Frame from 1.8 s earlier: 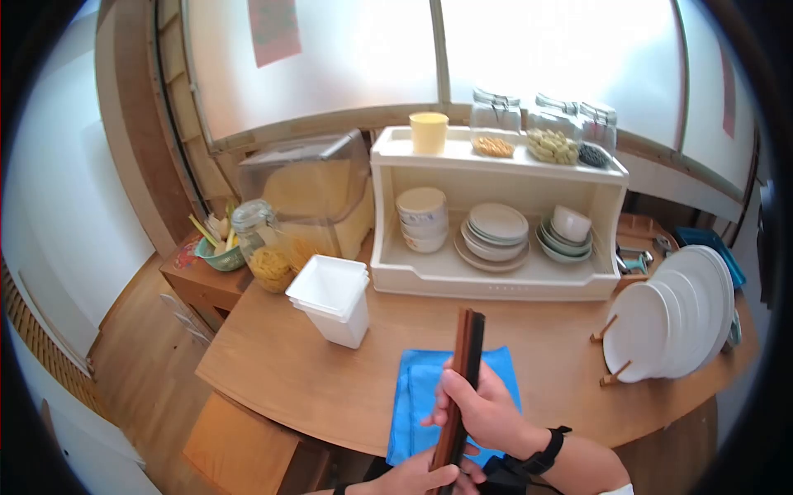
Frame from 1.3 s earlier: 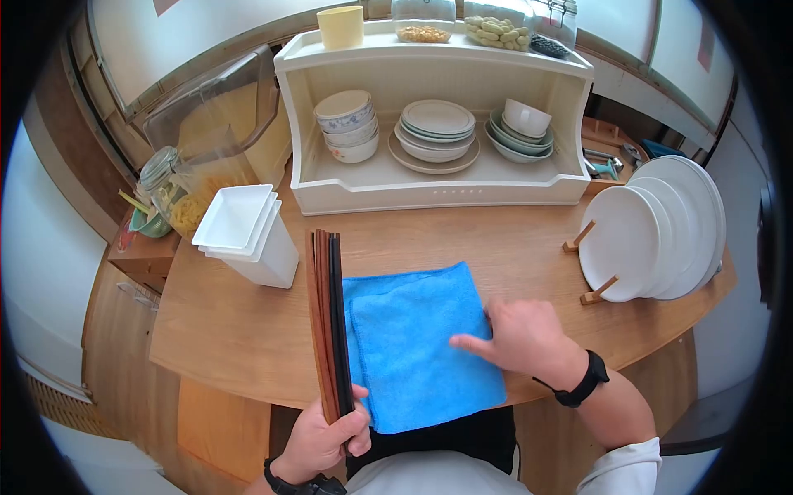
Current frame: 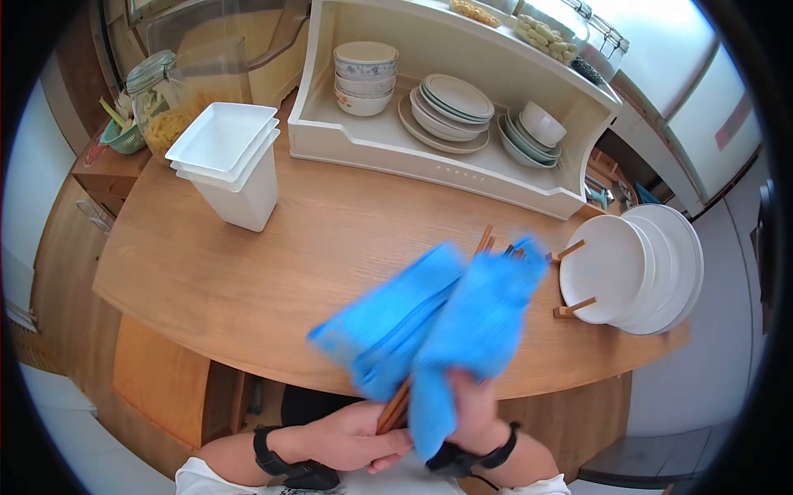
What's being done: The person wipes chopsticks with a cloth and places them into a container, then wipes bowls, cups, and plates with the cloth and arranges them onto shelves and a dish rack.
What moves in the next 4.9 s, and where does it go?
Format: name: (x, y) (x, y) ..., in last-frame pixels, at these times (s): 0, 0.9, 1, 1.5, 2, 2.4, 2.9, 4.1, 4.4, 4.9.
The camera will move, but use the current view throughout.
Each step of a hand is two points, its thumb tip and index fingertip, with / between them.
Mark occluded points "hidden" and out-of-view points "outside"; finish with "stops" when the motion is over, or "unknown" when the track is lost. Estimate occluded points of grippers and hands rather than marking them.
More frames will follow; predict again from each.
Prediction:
bundle of brown and black chopsticks: (396, 406) (454, 354) (459, 354) (440, 354) (476, 304) (476, 306) (385, 410) (448, 386) (465, 385) (486, 325)
blue cloth: (440, 328) (524, 343) (507, 368) (479, 329) (425, 373) (422, 369) (472, 324) (542, 308) (556, 322) (471, 332)
left hand: (413, 437)/(431, 426) (399, 441)/(418, 436) (403, 440)/(418, 441) (415, 441)/(415, 444) (390, 438)/(389, 445) (384, 435)/(388, 450) (415, 431)/(414, 416) (422, 430)/(409, 384) (426, 421)/(418, 368) (441, 431)/(449, 396)
right hand: (450, 368)/(460, 335) (561, 329)/(530, 303) (520, 392)/(500, 363) (465, 374)/(465, 356) (386, 415)/(409, 365) (393, 418)/(402, 360) (435, 374)/(437, 339) (566, 310)/(541, 289) (573, 332)/(546, 309) (522, 340)/(500, 309)

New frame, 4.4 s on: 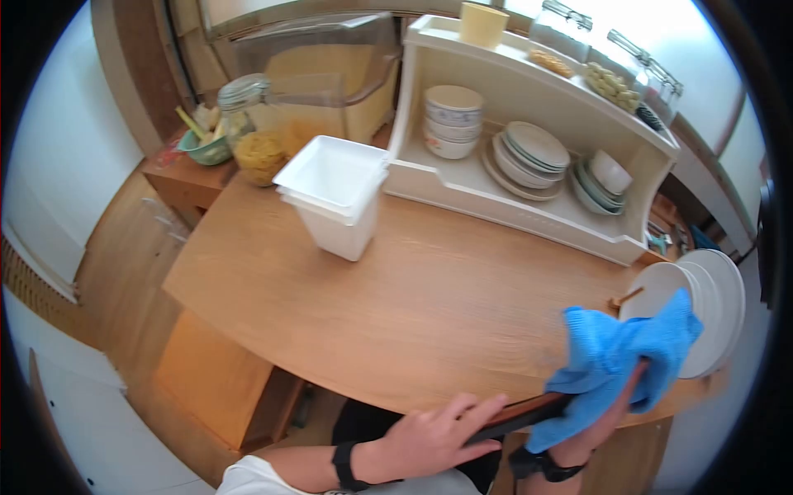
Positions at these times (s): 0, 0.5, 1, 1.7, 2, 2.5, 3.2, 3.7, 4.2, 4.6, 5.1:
bundle of brown and black chopsticks: (533, 412) (559, 359) (521, 320) (449, 421) (481, 389) (482, 381) (467, 425) (443, 432) (531, 326) (502, 401) (473, 358)
blue cloth: (616, 359) (541, 366) (540, 369) (561, 333) (604, 306) (552, 389) (575, 357) (542, 367) (516, 385) (633, 314) (555, 375)
left hand: (493, 444)/(496, 395) (512, 449)/(519, 420) (482, 447)/(477, 444) (458, 450)/(453, 444) (465, 453)/(455, 452) (456, 457)/(447, 457) (468, 458)/(455, 457) (455, 449)/(451, 452) (480, 473)/(467, 467) (468, 477)/(455, 474) (463, 440)/(454, 445)
right hand: (628, 369)/(608, 348) (584, 376)/(567, 347) (518, 389)/(539, 352) (537, 368)/(534, 335) (596, 319)/(581, 299) (528, 437)/(531, 400) (552, 387)/(548, 358) (507, 402)/(513, 369) (498, 424)/(508, 357) (634, 310)/(624, 288) (564, 388)/(549, 369)

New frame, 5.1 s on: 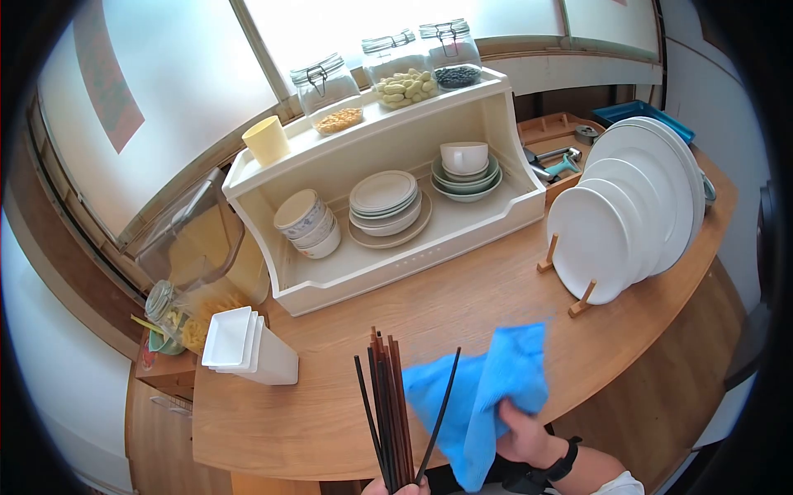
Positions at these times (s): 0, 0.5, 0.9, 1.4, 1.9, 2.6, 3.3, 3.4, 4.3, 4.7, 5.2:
bundle of brown and black chopsticks: (392, 418) (447, 448) (419, 489) (439, 363) outside (385, 492) (326, 390) (280, 400) (180, 319) (208, 321) (212, 318)
blue cloth: (486, 390) (481, 333) (444, 405) (469, 430) (435, 446) (438, 438) (444, 406) (421, 421) (504, 400) (528, 333) (511, 325)
left hand: (415, 484)/(420, 487) (448, 491)/(443, 475) outside (402, 480)/(399, 493) outside outside (227, 441)/(261, 363) (236, 430)/(236, 362) (143, 265)/(135, 276) (198, 281)/(185, 283) (211, 310)/(200, 305)
right hand: (501, 397)/(479, 387) (444, 372)/(441, 353) (411, 455)/(400, 415) (459, 389)/(464, 376) (454, 442)/(429, 427) (454, 451)/(436, 429) (418, 433)/(382, 406) (392, 446)/(366, 420) (480, 432)/(484, 399) (519, 361)/(515, 315) (510, 348)/(537, 314)

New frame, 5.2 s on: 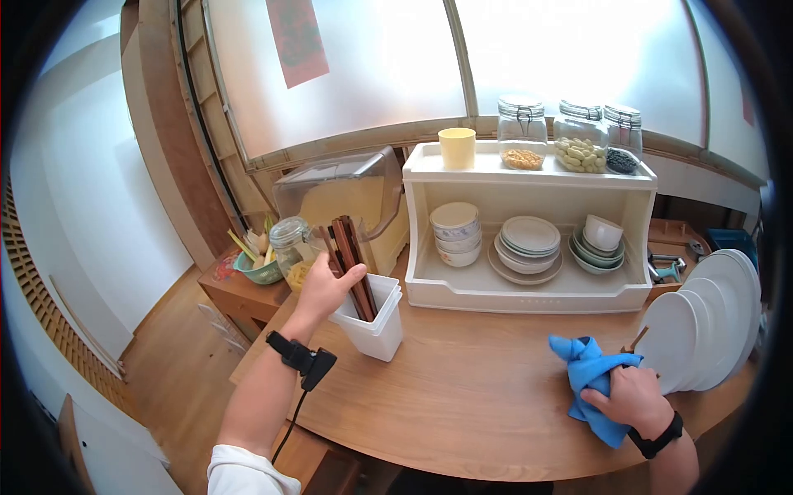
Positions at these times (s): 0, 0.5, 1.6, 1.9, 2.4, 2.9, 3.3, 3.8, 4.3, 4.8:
blue cloth: (595, 381) (579, 382) (579, 382) (579, 382) (579, 382) (579, 382) (579, 382) (579, 382) (593, 380) (508, 416)
stack of white patterned bowls: (457, 238) (457, 238) (460, 237) (464, 235) (462, 320) (464, 332) (467, 335) (464, 324) stops
small white bowl with blue motif: (455, 217) (455, 217) (455, 220) (459, 218) (458, 298) (463, 310) (466, 311) (489, 286) (476, 421) (477, 467)
left hand: (363, 266)/(346, 257) (316, 281)/(305, 266) (429, 227)/(444, 226) (428, 228)/(446, 223) (416, 309)/(440, 299) (420, 317)/(433, 310) (428, 318)/(432, 310) (415, 340)/(405, 315) (444, 411)/(470, 401) (489, 473)/(483, 415)
right hand: (586, 399)/(613, 381) (556, 349)/(578, 331) (467, 207)/(469, 220) (472, 206)/(476, 216) (471, 295)/(478, 296) (474, 314)/(483, 316) (487, 306)/(508, 296) (525, 279)/(529, 279) (601, 396)/(611, 379) (511, 453)/(521, 427)

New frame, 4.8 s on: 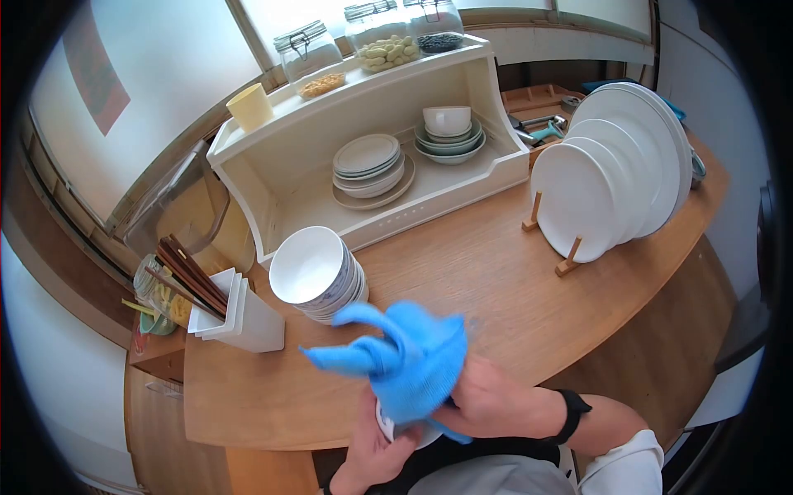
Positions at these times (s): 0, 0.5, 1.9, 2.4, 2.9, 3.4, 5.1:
blue cloth: (406, 359) (400, 402) (418, 387) (405, 399) (405, 414) (437, 392) (406, 431)
small white bowl with blue motif: (403, 428) (377, 458) hidden hidden hidden (396, 457) (389, 402)
left hand: (419, 430)/(378, 369) (415, 433)/(372, 392) (419, 425)/(394, 389) (404, 468)/(349, 437) (407, 428)/(379, 397) (432, 456)/(373, 428) (378, 403)/(373, 377)
right hand: (426, 402)/(419, 370) (409, 407)/(404, 382) (418, 405)/(405, 373) (418, 418)/(402, 388) (400, 421)/(388, 384) (391, 418)/(377, 382) (417, 436)/(365, 416)

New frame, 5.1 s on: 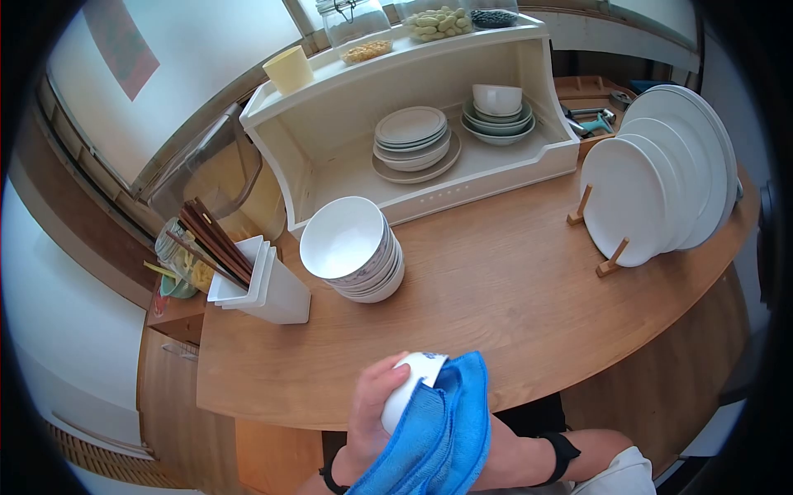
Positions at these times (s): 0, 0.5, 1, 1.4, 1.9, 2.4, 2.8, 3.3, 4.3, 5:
blue cloth: (436, 433) (466, 407) (469, 373) (491, 370) (505, 370) (511, 365) (525, 374) (544, 346) (494, 381) (511, 361)
small white bowl with blue motif: (413, 390) (384, 389) (405, 402) (331, 369) (308, 355) stops
white bowl with blue floral band: (344, 240) (344, 240) (344, 240) (344, 240) (344, 240) (344, 240) (346, 240) (368, 256) (450, 430) (455, 441)
left hand: (403, 391)/(399, 362) (365, 398)/(358, 346) (391, 415)/(378, 372) (298, 361)/(301, 348) (285, 349)/(295, 346) (294, 320)/(272, 299) (323, 243)/(294, 234) (323, 279)/(308, 241) (451, 437)/(449, 397) (455, 480)/(412, 443)
right hand: (452, 444)/(398, 418) (434, 431)/(419, 385) (427, 417)/(420, 363) (466, 403)/(459, 382) (474, 409)/(480, 369) (483, 407)/(484, 375) (493, 419)/(498, 378) (510, 401)/(508, 373) (452, 404)/(443, 359) (456, 400)/(427, 373)

